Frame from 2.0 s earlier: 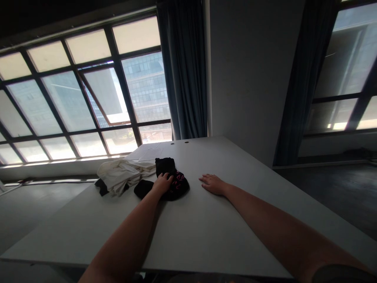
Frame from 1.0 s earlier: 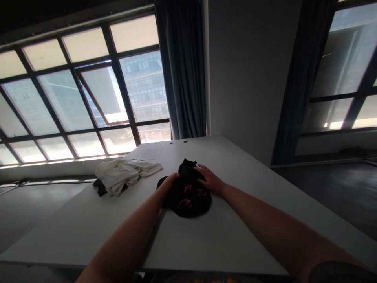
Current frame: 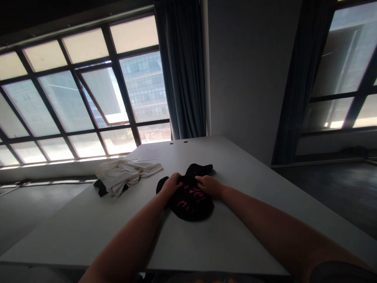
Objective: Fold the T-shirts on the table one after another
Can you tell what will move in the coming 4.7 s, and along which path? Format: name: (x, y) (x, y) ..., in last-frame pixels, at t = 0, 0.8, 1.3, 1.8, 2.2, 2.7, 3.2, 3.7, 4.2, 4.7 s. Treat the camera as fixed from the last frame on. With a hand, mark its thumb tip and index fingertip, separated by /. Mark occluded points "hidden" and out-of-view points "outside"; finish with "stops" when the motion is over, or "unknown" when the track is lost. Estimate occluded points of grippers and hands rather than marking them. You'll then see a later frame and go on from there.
left hand: (181, 183)/(181, 180) (175, 179)/(176, 180) (193, 186)/(192, 172) (185, 183)/(186, 181) (181, 178)/(180, 181) (184, 181)/(182, 181) (183, 184)/(184, 181) (177, 177)/(177, 178) (170, 174)/(168, 174) (176, 183)/(182, 180)
right hand: (197, 184)/(196, 184) (204, 187)/(194, 177) (200, 180)/(195, 175) (195, 187)/(193, 174) (196, 186)/(194, 177) (202, 183)/(198, 179) (205, 180)/(199, 175) (198, 181)/(197, 182) (197, 185)/(195, 178) (200, 182)/(199, 176)

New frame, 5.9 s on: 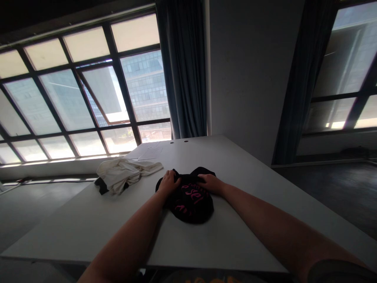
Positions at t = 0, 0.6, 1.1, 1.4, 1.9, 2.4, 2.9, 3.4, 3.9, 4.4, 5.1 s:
left hand: (179, 179)/(176, 177) (180, 179)/(176, 179) (172, 174)/(172, 173) (164, 170)/(163, 171) (160, 169)/(157, 169) unknown
right hand: (196, 183)/(196, 182) (196, 183)/(195, 182) (200, 183)/(201, 181) (202, 181)/(202, 177) (202, 176)/(203, 171) (205, 176)/(205, 175) (205, 181)/(201, 177) (207, 168)/(204, 168) (204, 170)/(202, 171) (199, 180)/(198, 175) (209, 168)/(207, 170)

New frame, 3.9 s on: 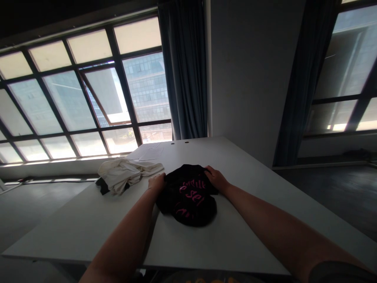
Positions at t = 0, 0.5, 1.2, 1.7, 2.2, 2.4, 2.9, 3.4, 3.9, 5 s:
left hand: (166, 181)/(166, 179) (166, 180)/(166, 179) (165, 174)/(163, 178) (155, 171)/(154, 174) (156, 173)/(156, 174) (157, 169)/(158, 171) (158, 172)/(158, 173) (168, 176)/(169, 179) (170, 177)/(171, 177) (156, 172)/(159, 168)
right hand: (205, 171)/(203, 172) (200, 181)/(199, 176) (209, 169)/(208, 171) (207, 175)/(207, 173) (220, 168)/(217, 168) (226, 161)/(220, 164) (231, 161)/(226, 158) (218, 173)/(216, 164) (220, 173)/(215, 167) (237, 165)/(234, 163)

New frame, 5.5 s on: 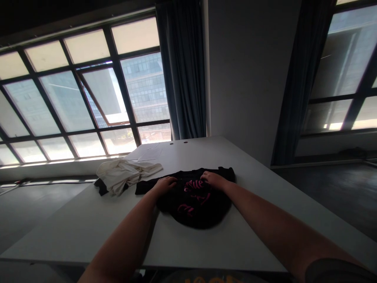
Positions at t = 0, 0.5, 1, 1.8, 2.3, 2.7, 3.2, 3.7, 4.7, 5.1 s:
right hand: (206, 180)/(201, 179) (204, 182)/(200, 182) (205, 182)/(201, 182) (219, 178)/(216, 176) (244, 182)/(243, 175) (244, 177)/(244, 176) (258, 172)/(258, 166) (243, 179)/(240, 176) (247, 174)/(253, 176) (247, 187)/(254, 185)

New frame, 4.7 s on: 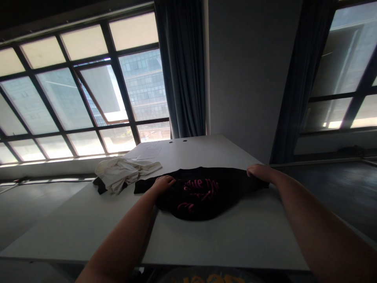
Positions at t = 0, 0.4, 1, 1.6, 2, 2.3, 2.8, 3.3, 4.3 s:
left hand: (175, 181)/(175, 181) (175, 181)/(175, 181) (175, 181)/(174, 181) (179, 179)/(179, 183) (179, 181)/(178, 185) (179, 180)/(179, 185) (179, 181)/(180, 183) (179, 181)/(180, 182) (187, 188)/(186, 190)
right hand: (245, 172)/(252, 174) (245, 185)/(252, 183) (237, 174)/(239, 175) (214, 191)/(209, 187) (215, 189)/(214, 188) (216, 189)/(214, 188) (216, 189)/(214, 188) (216, 189)/(213, 188) (200, 222)/(195, 222)

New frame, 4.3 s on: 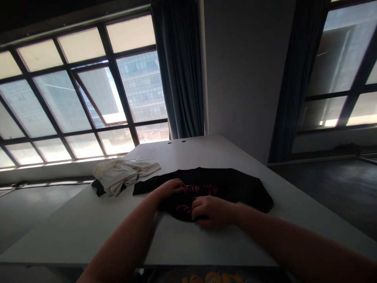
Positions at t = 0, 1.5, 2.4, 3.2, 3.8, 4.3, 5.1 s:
black T-shirt with pink lettering: (199, 190) (196, 191) (202, 213) (202, 213) (202, 209) (202, 205) (202, 198)
right hand: (198, 223)/(193, 223) (223, 165)/(223, 169) (209, 189)/(205, 185) (208, 185)/(205, 180) (208, 172)/(209, 168) unknown

